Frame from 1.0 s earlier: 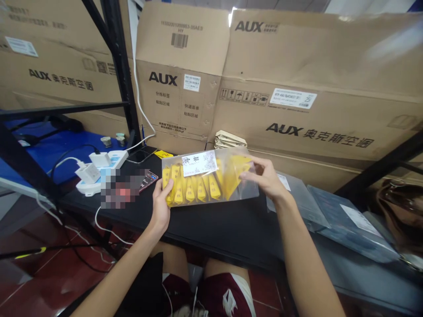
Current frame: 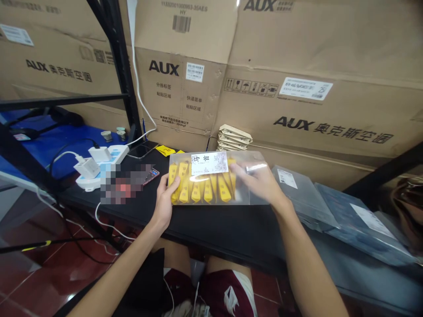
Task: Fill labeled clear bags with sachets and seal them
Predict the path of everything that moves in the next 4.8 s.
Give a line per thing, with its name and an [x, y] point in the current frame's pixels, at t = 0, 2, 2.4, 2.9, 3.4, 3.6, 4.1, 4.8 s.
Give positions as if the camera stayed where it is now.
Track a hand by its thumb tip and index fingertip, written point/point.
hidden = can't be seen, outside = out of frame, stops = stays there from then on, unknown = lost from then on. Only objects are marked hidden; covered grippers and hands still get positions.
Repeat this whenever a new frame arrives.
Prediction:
clear labeled bag of yellow sachets: [218, 179] [202, 170] [204, 171] [209, 174] [214, 179] [203, 170] [193, 160] [199, 165]
yellow sachet: [231, 177] [217, 164] [219, 165] [222, 170] [229, 177] [216, 161] [202, 150] [211, 159]
yellow sachet: hidden hidden [259, 152] [251, 177] [238, 179] [227, 164] [211, 151] [220, 159]
yellow sachet: [165, 151] [165, 151] [165, 151] [165, 151] [165, 151] [165, 151] [165, 151] [219, 185]
left hand: [181, 177]/[178, 175] [171, 173]/[169, 172] [172, 174]/[171, 173] [175, 174]/[172, 173] [180, 177]/[177, 175] [170, 174]/[169, 171] [160, 173]/[161, 166] [166, 173]/[167, 169]
right hand: [233, 163]/[238, 181] [217, 176]/[216, 166] [258, 160]/[268, 137] [256, 184]/[254, 165] [241, 173]/[242, 175] [249, 160]/[247, 157] [173, 191]/[166, 180] [216, 181]/[217, 172]

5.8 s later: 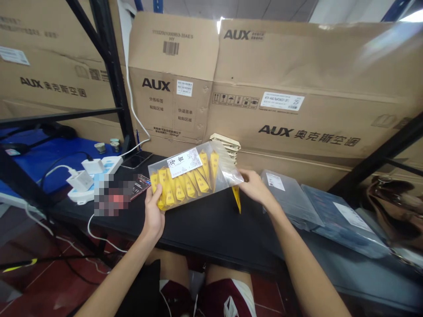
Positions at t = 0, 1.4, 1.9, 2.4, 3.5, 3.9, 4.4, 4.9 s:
clear labeled bag of yellow sachets: [194, 176] [210, 189] [211, 191] [211, 189] [201, 182] [202, 182] [206, 184] [198, 179]
yellow sachet: [214, 168] [221, 190] [222, 192] hidden hidden hidden hidden hidden
yellow sachet: [229, 177] [228, 188] [234, 183] [240, 178] [222, 179] [227, 176] [236, 184] [226, 171]
yellow sachet: [237, 197] [244, 207] stops
left hand: [162, 182]/[163, 180] [176, 186]/[173, 186] [177, 187]/[175, 185] [175, 185]/[174, 187] [169, 184]/[167, 184] [169, 184]/[167, 183] [171, 184]/[171, 186] [168, 183]/[167, 183]
right hand: [234, 182]/[232, 177] [227, 196]/[242, 143] unknown

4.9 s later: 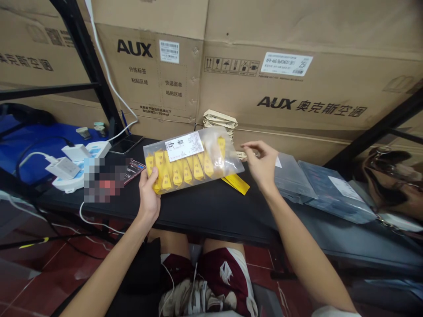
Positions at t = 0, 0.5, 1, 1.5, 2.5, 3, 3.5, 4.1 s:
clear labeled bag of yellow sachets: [192, 159] [186, 154] [190, 157] [191, 156] [195, 163] [198, 142] [203, 164] [208, 160]
yellow sachet: [221, 151] [207, 142] [215, 147] [216, 145] [211, 155] hidden hidden hidden
yellow sachet: [236, 183] [239, 187] [253, 135] [249, 141] [219, 153] [213, 124] [210, 134] [216, 133]
left hand: [159, 165]/[159, 166] [149, 165]/[153, 159] [154, 165]/[156, 162] [154, 165]/[155, 163] [159, 166]/[160, 168] [169, 171]/[163, 164] [189, 155]/[181, 127] [213, 139]/[224, 127]
right hand: [239, 150]/[237, 149] [223, 178]/[223, 166] [256, 145]/[270, 126] [251, 147]/[265, 144] [222, 169]/[217, 153] [221, 153]/[224, 127] [226, 169]/[232, 131] [224, 160]/[237, 117]

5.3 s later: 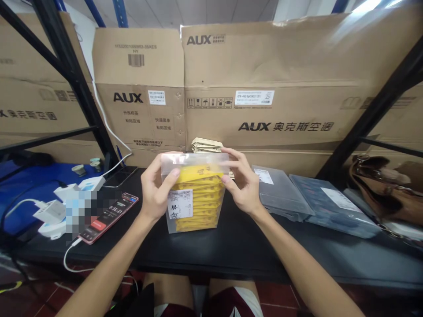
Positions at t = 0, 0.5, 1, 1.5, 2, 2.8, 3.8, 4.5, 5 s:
clear labeled bag of yellow sachets: [194, 192] [204, 193] [203, 193] [203, 194] [202, 194] [204, 195] [203, 196] [207, 199] [207, 199]
yellow sachet: [196, 172] [204, 175] [203, 175] [205, 176] [204, 178] [207, 178] [205, 178] hidden hidden
left hand: [181, 168]/[183, 159] [191, 169]/[181, 155] [190, 168]/[180, 153] [188, 172]/[180, 154] [189, 172]/[179, 154] [188, 172]/[178, 154] [185, 172]/[181, 155] [222, 166]/[218, 170] [223, 165]/[216, 172]
right hand: [220, 176]/[218, 166] [223, 169]/[227, 159] [221, 168]/[223, 158] [227, 168]/[222, 160] [225, 168]/[222, 158] [231, 163]/[225, 165] [232, 164]/[222, 162] [225, 173]/[224, 167] [227, 173]/[225, 169]

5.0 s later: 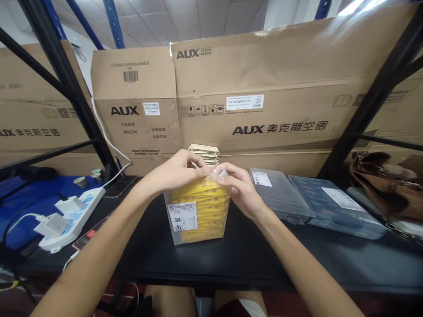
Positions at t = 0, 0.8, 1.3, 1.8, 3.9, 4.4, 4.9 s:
clear labeled bag of yellow sachets: [198, 206] [198, 205] [197, 207] [197, 208] [143, 177] [142, 184] [142, 184]
left hand: [213, 171]/[208, 178] [194, 163]/[196, 163] [179, 178]/[181, 176] [180, 171]/[184, 177] [163, 234]/[169, 236] [165, 236]/[172, 234] [180, 226]/[185, 215]
right hand: [216, 179]/[215, 175] [220, 167]/[215, 173] [188, 177]/[181, 176] [180, 170]/[187, 177] [156, 159]/[168, 164] [171, 201]/[167, 197] [259, 205]/[258, 195]

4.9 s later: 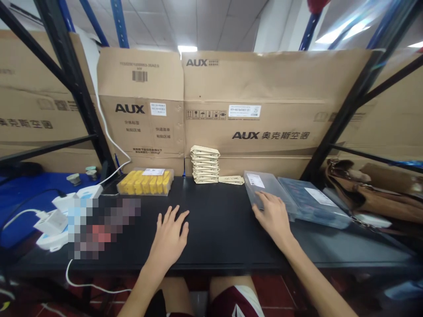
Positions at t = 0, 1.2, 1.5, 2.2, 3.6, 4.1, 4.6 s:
clear labeled bag: [266, 193] [199, 215] [199, 216] [186, 204] [197, 213] [208, 217] [193, 204]
beige sachet: [205, 150] [203, 148] [202, 148] [224, 196] [231, 216] [169, 206] [153, 204]
left hand: [184, 221]/[188, 211] [172, 205]/[169, 198] [172, 206]/[169, 195] [156, 202]/[155, 198] [162, 205]/[161, 196] [174, 209]/[175, 199] [162, 203]/[162, 203]
right hand: [255, 201]/[254, 192] [205, 152]/[202, 151] [200, 149]/[198, 153] [231, 202]/[225, 201] [241, 219]/[235, 199] [165, 209]/[170, 207] [214, 148]/[212, 146]

